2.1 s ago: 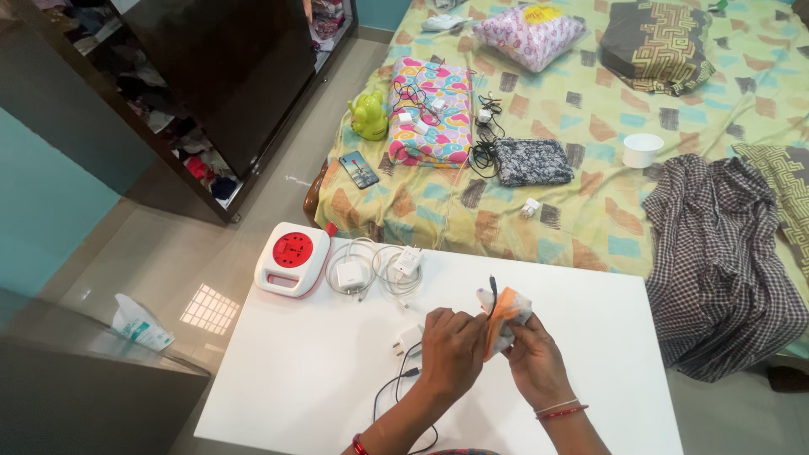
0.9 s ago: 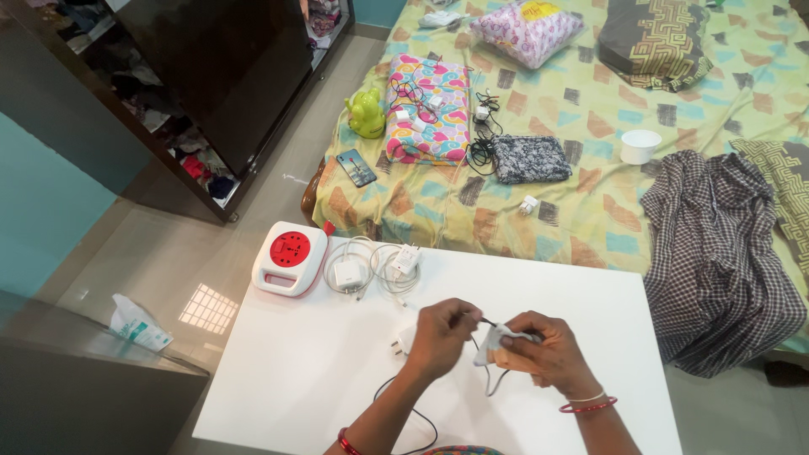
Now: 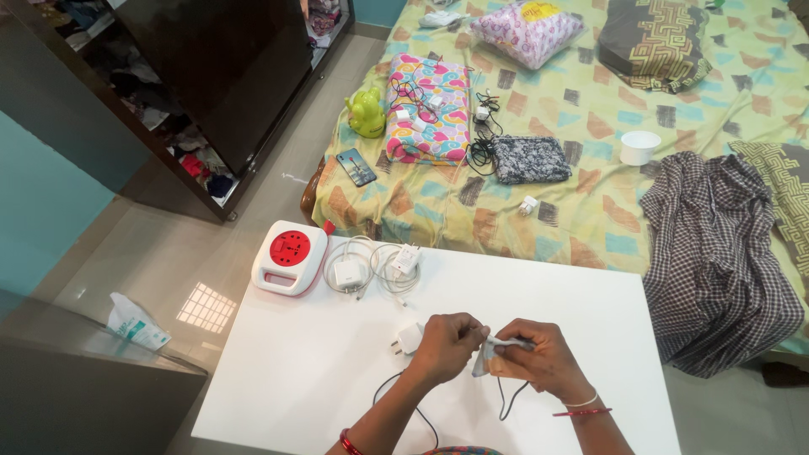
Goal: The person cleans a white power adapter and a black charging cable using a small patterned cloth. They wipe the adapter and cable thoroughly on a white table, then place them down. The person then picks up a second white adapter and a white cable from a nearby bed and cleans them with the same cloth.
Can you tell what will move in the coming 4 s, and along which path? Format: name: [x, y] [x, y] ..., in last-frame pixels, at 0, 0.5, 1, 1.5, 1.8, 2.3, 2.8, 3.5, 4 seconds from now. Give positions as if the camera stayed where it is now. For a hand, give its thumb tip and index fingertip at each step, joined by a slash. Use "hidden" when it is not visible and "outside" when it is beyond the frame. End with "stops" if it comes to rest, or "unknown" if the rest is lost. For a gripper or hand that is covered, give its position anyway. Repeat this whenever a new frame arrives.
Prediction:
black charging cable: [498, 379] [501, 379] [491, 348] [495, 352] [492, 341] [489, 341] [487, 346] [477, 351] [490, 342]
small patterned cloth: [501, 358] [501, 358] [508, 360] [517, 359] [511, 355] [509, 354] [507, 356] [522, 353] [510, 354]
left hand: [487, 329]/[480, 336] [487, 331]/[480, 339] [488, 346]/[492, 341] [487, 349]/[489, 347] [484, 337]/[485, 337] [478, 335]/[479, 335] [489, 344]/[496, 339] [475, 333]/[476, 335] [487, 339]/[488, 340]
right hand: [502, 349]/[499, 348] [503, 349]/[499, 349] [504, 350]/[504, 351] [518, 351]/[517, 350] [512, 348]/[512, 345] [511, 346]/[508, 343] [508, 348]/[506, 345] [524, 350]/[522, 345] [512, 351]/[511, 346]

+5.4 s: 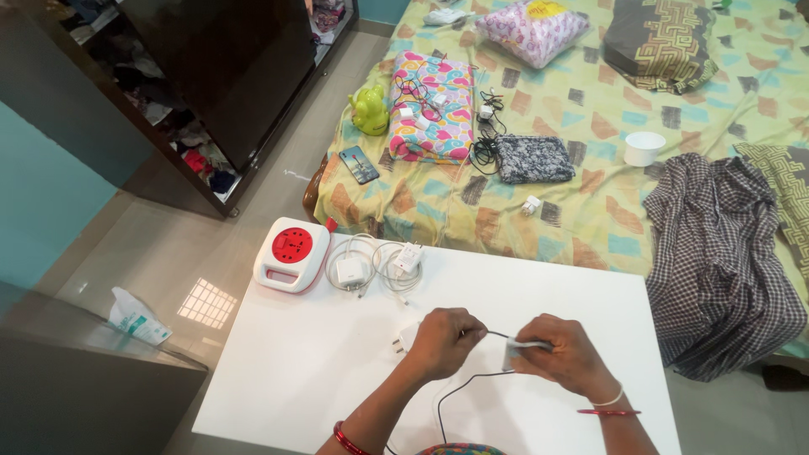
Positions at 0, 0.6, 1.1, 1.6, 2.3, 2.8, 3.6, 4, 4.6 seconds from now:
black charging cable: [474, 375] [476, 374] [480, 382] [482, 384] [490, 390] [489, 395] [477, 391] [484, 397] [488, 399]
left hand: [480, 333]/[483, 335] [482, 329]/[483, 329] [485, 337]/[484, 341] [484, 336]/[483, 338] [485, 339]/[486, 340] [480, 335]/[480, 336] [495, 344]/[495, 342] [480, 336]/[481, 335] [481, 337]/[482, 339]

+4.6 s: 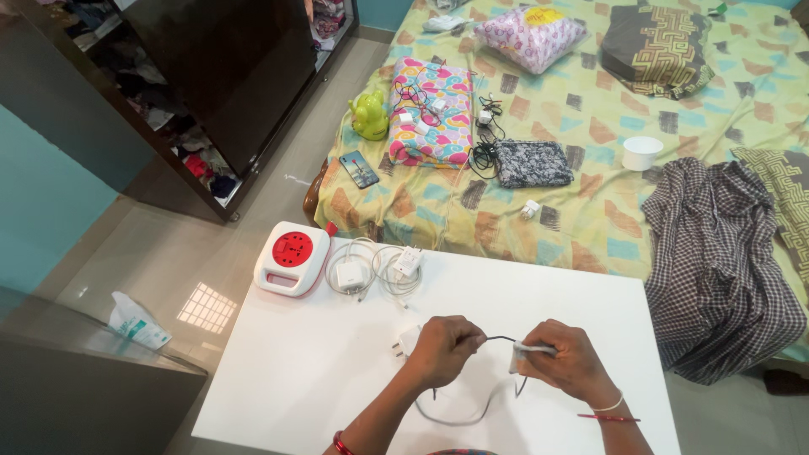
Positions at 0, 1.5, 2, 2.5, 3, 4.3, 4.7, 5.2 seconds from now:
black charging cable: [487, 402] [486, 408] [480, 413] [481, 412] [464, 404] [452, 407] stops
small patterned cloth: [526, 356] [521, 360] [518, 359] [521, 359] [517, 360] [518, 364] [521, 363] [508, 362]
right hand: [527, 352]/[527, 349] [520, 356]/[520, 354] [519, 356]/[518, 352] [520, 359]/[521, 355] [515, 358]/[516, 354] [512, 366]/[518, 359] [519, 361]/[521, 357] [506, 359]/[506, 355]

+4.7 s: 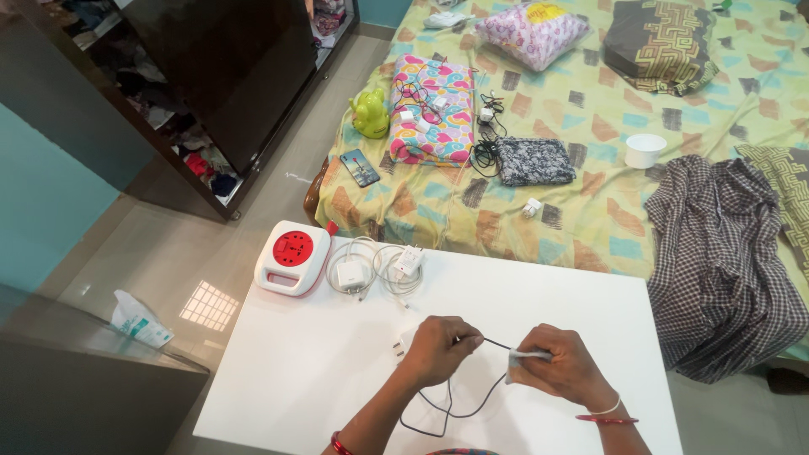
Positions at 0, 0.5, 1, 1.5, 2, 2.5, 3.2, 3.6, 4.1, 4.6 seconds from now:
small patterned cloth: [522, 363] [509, 363] [511, 364] [520, 365] [519, 366] [523, 364] [517, 356] [509, 357] [518, 360] [506, 356]
left hand: [477, 339]/[479, 339] [491, 346]/[492, 347] [488, 345]/[489, 346] [494, 353]/[496, 354] [489, 349]/[489, 351] [478, 339]/[479, 341] [485, 336]/[486, 337] [490, 343]/[493, 344] stops
right hand: [520, 361]/[522, 357] [506, 359]/[507, 355] [509, 363]/[512, 356] [518, 362]/[518, 358] [516, 365]/[518, 358] [522, 362]/[525, 359] [515, 356]/[519, 351] [505, 355]/[510, 350] [514, 356]/[515, 351] [497, 360]/[509, 350]

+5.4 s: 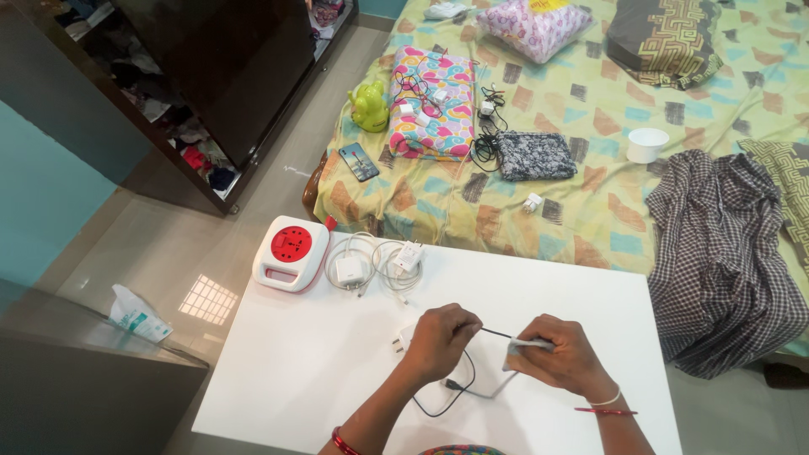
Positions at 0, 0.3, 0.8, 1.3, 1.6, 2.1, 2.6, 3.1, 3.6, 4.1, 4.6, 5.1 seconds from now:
black charging cable: [465, 384] [466, 388] [476, 373] [476, 369] [475, 381] [468, 386] [477, 372] [475, 375] [475, 375] [462, 395] [460, 398] [471, 386]
left hand: [475, 326]/[477, 327] [495, 343]/[497, 345] [482, 334]/[485, 336] [479, 328]/[481, 328] [496, 343]/[500, 341] [494, 342]/[494, 344] [484, 335]/[488, 330] [484, 335]/[487, 337] [478, 331]/[480, 334] [497, 344]/[500, 344] [496, 345]/[499, 346] [491, 340]/[495, 333]

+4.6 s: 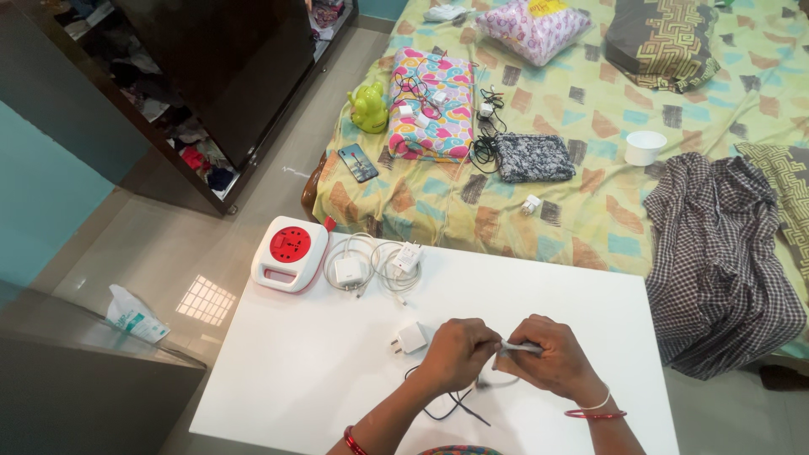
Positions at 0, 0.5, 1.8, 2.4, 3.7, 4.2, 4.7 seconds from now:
black charging cable: [459, 398] [470, 386] [462, 393] [461, 392] [458, 397] stops
right hand: [499, 363]/[514, 351] [522, 356]/[529, 350] [509, 355]/[520, 350] [503, 356]/[517, 349] [497, 361]/[513, 352] [501, 361]/[515, 349] [493, 350]/[499, 342]

